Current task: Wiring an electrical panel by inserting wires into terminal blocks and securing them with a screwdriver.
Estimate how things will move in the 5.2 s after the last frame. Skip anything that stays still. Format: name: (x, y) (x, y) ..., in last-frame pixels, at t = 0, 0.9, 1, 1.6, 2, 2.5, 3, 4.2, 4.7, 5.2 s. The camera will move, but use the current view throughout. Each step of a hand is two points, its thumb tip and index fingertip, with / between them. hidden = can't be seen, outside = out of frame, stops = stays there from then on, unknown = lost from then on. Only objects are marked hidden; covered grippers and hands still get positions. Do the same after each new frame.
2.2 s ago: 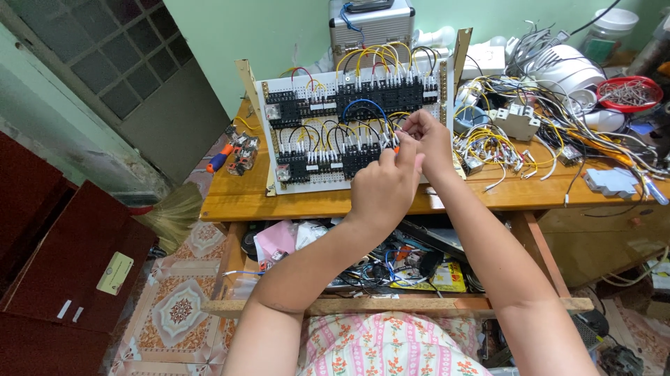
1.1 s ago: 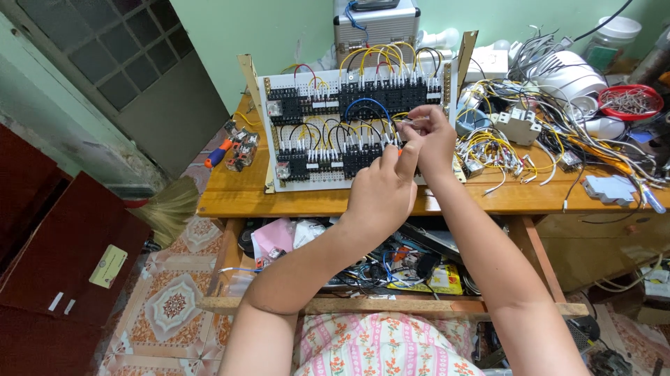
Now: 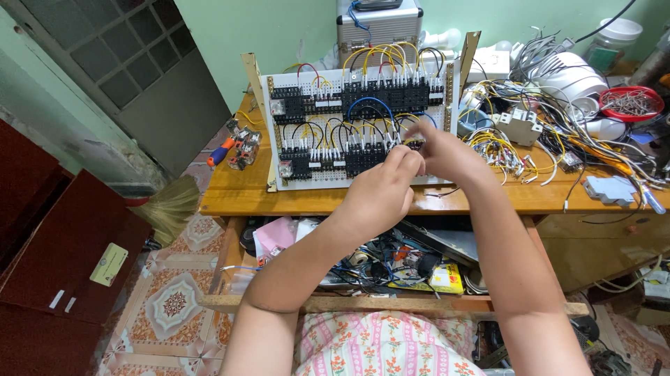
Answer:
orange and blue screwdriver: hidden (400, 140) (400, 135) (391, 130) (400, 145) hidden hidden (409, 160) (402, 156) (392, 147)
left hand: (404, 185)/(418, 172) (407, 149)/(410, 132) (409, 142)/(407, 125) (398, 138)/(397, 119) (405, 154)/(413, 136) (404, 157)/(418, 139) (422, 156)/(409, 138) (419, 157)/(409, 132) (415, 151)/(404, 144) (406, 139)/(394, 140)
right hand: (415, 168)/(409, 141) (423, 149)/(426, 145) (414, 141)/(412, 136) (406, 136)/(403, 130) (402, 134)/(402, 135) (404, 137)/(403, 134) (406, 134)/(402, 133) (407, 131)/(403, 134) (399, 135)/(402, 133) (399, 131)/(402, 132)

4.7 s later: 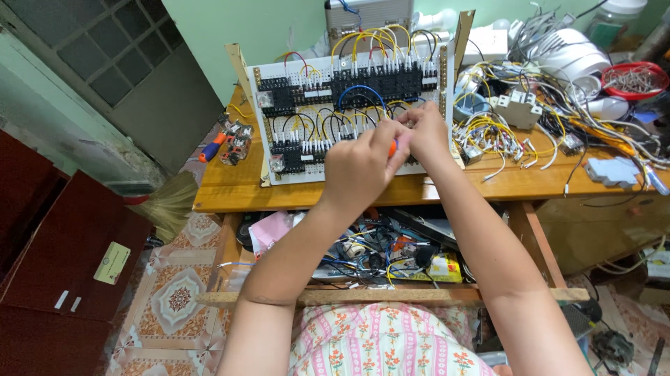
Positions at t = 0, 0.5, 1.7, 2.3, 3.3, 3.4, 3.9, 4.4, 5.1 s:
orange and blue screwdriver: (393, 147) (382, 138) (391, 137) (396, 146) (395, 154) (382, 147) (311, 119) (311, 123) (300, 153)
left hand: (406, 142)/(394, 134) (396, 130)/(384, 131) (400, 140)/(395, 117) (408, 150)/(393, 118) (413, 144)/(396, 124) (403, 142)/(390, 122) (302, 108)/(285, 95) (305, 111)/(287, 98) (291, 156)/(286, 153)
right hand: (392, 124)/(396, 122) (392, 120)/(396, 121) (386, 265)/(388, 260) (411, 129)/(409, 123) (390, 126)/(387, 110) (392, 125)/(388, 109) (384, 130)/(386, 122) (373, 126)/(382, 125) (375, 127)/(387, 124)

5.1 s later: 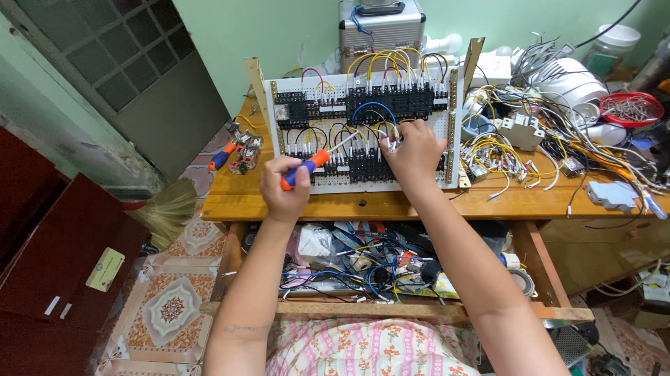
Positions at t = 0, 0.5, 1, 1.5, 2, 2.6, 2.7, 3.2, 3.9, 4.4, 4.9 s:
orange and blue screwdriver: (313, 164) (323, 172) (323, 174) (322, 174) (323, 175) (324, 175) (324, 175) (321, 171) (372, 169) (387, 162) (394, 161)
left hand: (304, 167)/(298, 164) (321, 178)/(314, 174) (321, 178)/(314, 174) (321, 179)/(313, 174) (322, 179)/(314, 176) (324, 179)/(315, 175) (322, 179)/(313, 175) (318, 177)/(304, 168) (378, 181)/(371, 174) (394, 174)/(394, 170) (409, 171)/(401, 159)
right hand: (385, 142)/(396, 139) (384, 139)/(392, 135) (391, 143)/(394, 144) (394, 137)/(394, 140) (399, 140)/(404, 127) (412, 185)/(389, 151) (411, 198)/(380, 174) (382, 196)/(373, 184) (394, 142)/(393, 140) (390, 142)/(390, 141) (387, 142)/(388, 140)

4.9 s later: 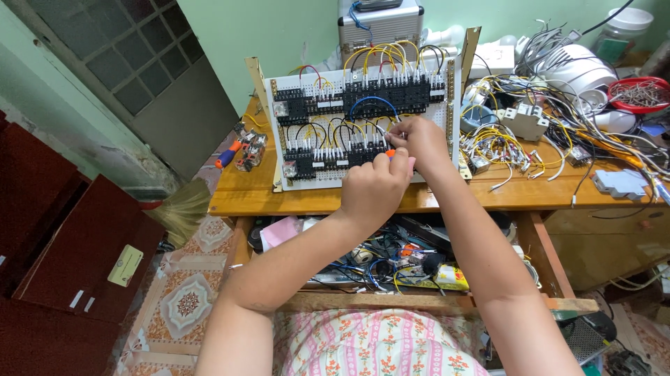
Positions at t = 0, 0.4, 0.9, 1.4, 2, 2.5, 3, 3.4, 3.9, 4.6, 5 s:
orange and blue screwdriver: (390, 155) (399, 171) (396, 170) (393, 169) (390, 160) (388, 152) (383, 158) (380, 162) (392, 155) (372, 169) (369, 159)
left hand: (406, 164)/(397, 153) (406, 164)/(388, 131) (403, 164)/(398, 131) (404, 168)/(397, 138) (405, 164)/(398, 151) (399, 165)/(394, 157) (406, 165)/(384, 162) (395, 167)/(386, 150) (403, 177)/(416, 171) (379, 176)/(368, 174) (380, 167)/(366, 166)

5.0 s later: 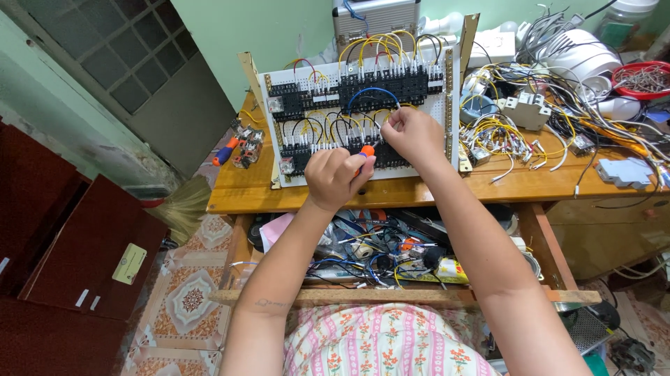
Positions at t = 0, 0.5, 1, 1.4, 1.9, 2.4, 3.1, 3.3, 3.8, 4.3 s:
orange and blue screwdriver: (364, 154) (394, 168) hidden hidden hidden (367, 176) (308, 163) (307, 163) (320, 162) (342, 155)
yellow jumper wire: hidden hidden hidden hidden hidden (391, 120) (373, 188) (359, 224) (358, 240) (358, 240)
left hand: (375, 161)/(361, 161) (401, 168)/(396, 148) (394, 163)/(391, 133) (393, 161)/(388, 131) (391, 168)/(389, 137) (365, 189)/(360, 178) (288, 161)/(285, 156) (287, 161)/(282, 156) (317, 166)/(305, 161) (349, 165)/(345, 162)
right hand: (386, 126)/(389, 129) (382, 129)/(389, 131) (381, 128)/(389, 130) (381, 126)/(390, 129) (382, 125)/(389, 127) (383, 141)/(391, 143) (378, 192)/(378, 193) (371, 229)/(368, 230) (369, 220)/(370, 218) (383, 133)/(379, 126)

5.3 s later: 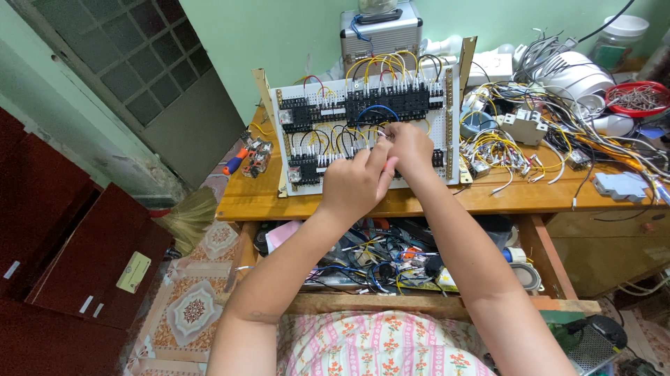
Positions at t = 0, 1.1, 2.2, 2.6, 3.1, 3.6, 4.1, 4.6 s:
orange and blue screwdriver: hidden (374, 169) (361, 165) (375, 165) (376, 164) (377, 163) stops
black jumper wire: (375, 125) (376, 131) (382, 195) (400, 179) (396, 247) (386, 240) (385, 236) (381, 236)
left hand: (390, 162)/(386, 143) (377, 180)/(385, 170) (367, 170)/(361, 157) (385, 179)/(388, 170) (380, 170)/(382, 151) (380, 162)/(376, 147) (385, 166)/(377, 138) (388, 162)/(376, 148)
right hand: (378, 140)/(385, 138) (378, 149)/(384, 154) (392, 238)/(401, 233) (402, 180)/(399, 181) (404, 255)/(407, 257) (390, 251)/(388, 237) (390, 241)/(382, 232) (384, 245)/(375, 234)

